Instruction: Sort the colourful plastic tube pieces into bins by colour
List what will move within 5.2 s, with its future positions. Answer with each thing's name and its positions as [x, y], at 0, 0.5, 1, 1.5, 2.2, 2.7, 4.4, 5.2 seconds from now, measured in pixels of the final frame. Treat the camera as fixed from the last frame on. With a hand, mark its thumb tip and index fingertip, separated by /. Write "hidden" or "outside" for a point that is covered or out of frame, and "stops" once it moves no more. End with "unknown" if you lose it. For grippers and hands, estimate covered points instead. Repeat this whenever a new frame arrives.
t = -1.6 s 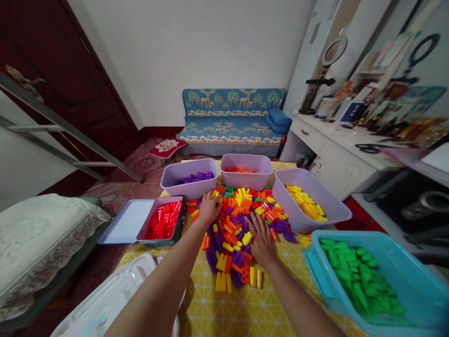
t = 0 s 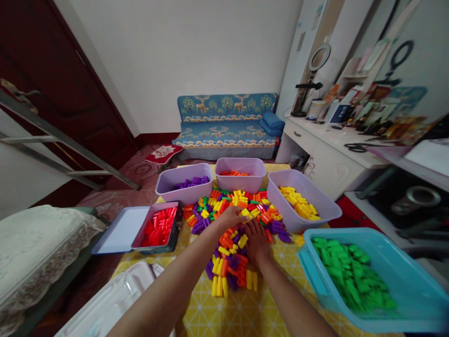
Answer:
green tube piece: hidden hidden [200, 210] [200, 210] [200, 210] [202, 202] [259, 233] hidden
left hand: [254, 219]/[246, 218] [263, 193]/[264, 186] [200, 237]/[198, 222] [217, 237]/[213, 222] [210, 234]/[204, 221] [209, 234]/[200, 221] [208, 234]/[205, 222] [208, 234]/[205, 222]
right hand: [247, 239]/[243, 223] [249, 240]/[242, 221] [248, 239]/[241, 221] [247, 238]/[241, 221] [247, 227]/[241, 221] [211, 214]/[201, 209] [261, 234]/[261, 233] [244, 266]/[250, 248]

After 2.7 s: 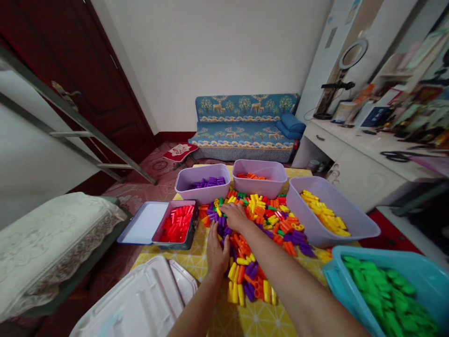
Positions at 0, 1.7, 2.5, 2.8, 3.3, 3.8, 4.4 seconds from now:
green tube piece: [220, 203] [286, 244] hidden hidden hidden hidden hidden
right hand: [228, 216]/[218, 210] [285, 245]/[283, 243] [263, 275]/[269, 257] [248, 248]/[251, 233] [280, 234]/[280, 226] [271, 223]/[274, 219] [296, 249]/[291, 238]

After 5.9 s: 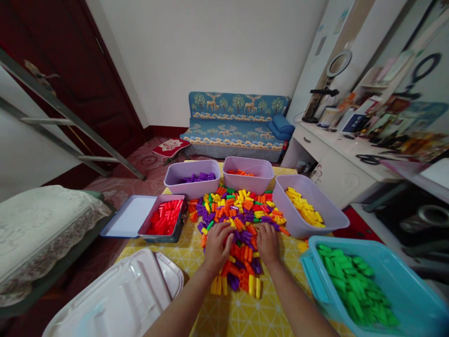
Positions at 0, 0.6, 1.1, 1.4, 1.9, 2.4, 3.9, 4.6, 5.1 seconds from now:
yellow tube piece: [228, 225] [224, 224] [219, 224] [215, 225] [217, 226] hidden hidden hidden hidden
left hand: [228, 236]/[234, 229] [232, 226]/[235, 221] [220, 213]/[216, 217] [215, 211]/[215, 220] [221, 214]/[217, 216] [229, 216]/[224, 217] [210, 208]/[214, 219] [216, 218]/[218, 218] [220, 223]/[217, 225]

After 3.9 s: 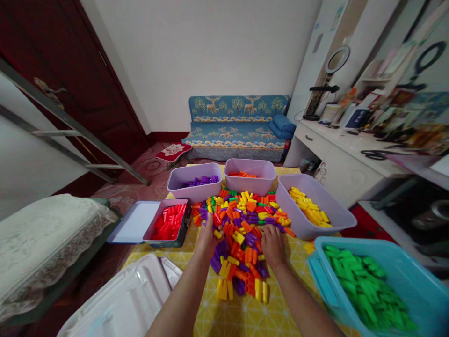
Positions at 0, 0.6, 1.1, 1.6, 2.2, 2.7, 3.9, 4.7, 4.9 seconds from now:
left hand: [213, 211]/[218, 222] [219, 221]/[221, 221] [224, 226]/[220, 228] unknown

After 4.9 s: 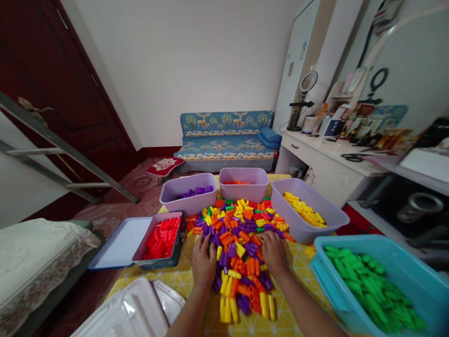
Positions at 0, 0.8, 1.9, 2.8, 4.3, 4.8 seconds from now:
orange tube piece: hidden hidden [247, 234] [244, 168] [234, 183] [234, 183]
right hand: [265, 241]/[258, 239] [265, 242]/[258, 239] [247, 237]/[245, 235] [257, 199]/[254, 197] [230, 204]/[227, 199] [253, 255]/[251, 250]

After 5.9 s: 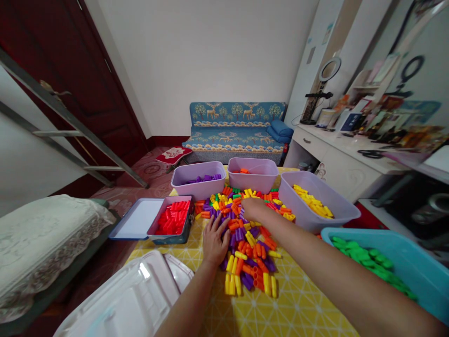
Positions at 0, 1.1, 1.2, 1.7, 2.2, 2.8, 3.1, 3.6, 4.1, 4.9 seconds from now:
purple tube piece: hidden hidden hidden hidden hidden [252, 213] [251, 215] [251, 217] [213, 168] hidden
right hand: [241, 212]/[239, 207] [261, 261]/[261, 236] [256, 285]/[255, 252] [258, 221]/[259, 213] [244, 226]/[242, 214] [249, 216]/[249, 215] [254, 215]/[255, 218] [251, 220]/[248, 218] [235, 192]/[231, 191] [263, 240]/[255, 223]

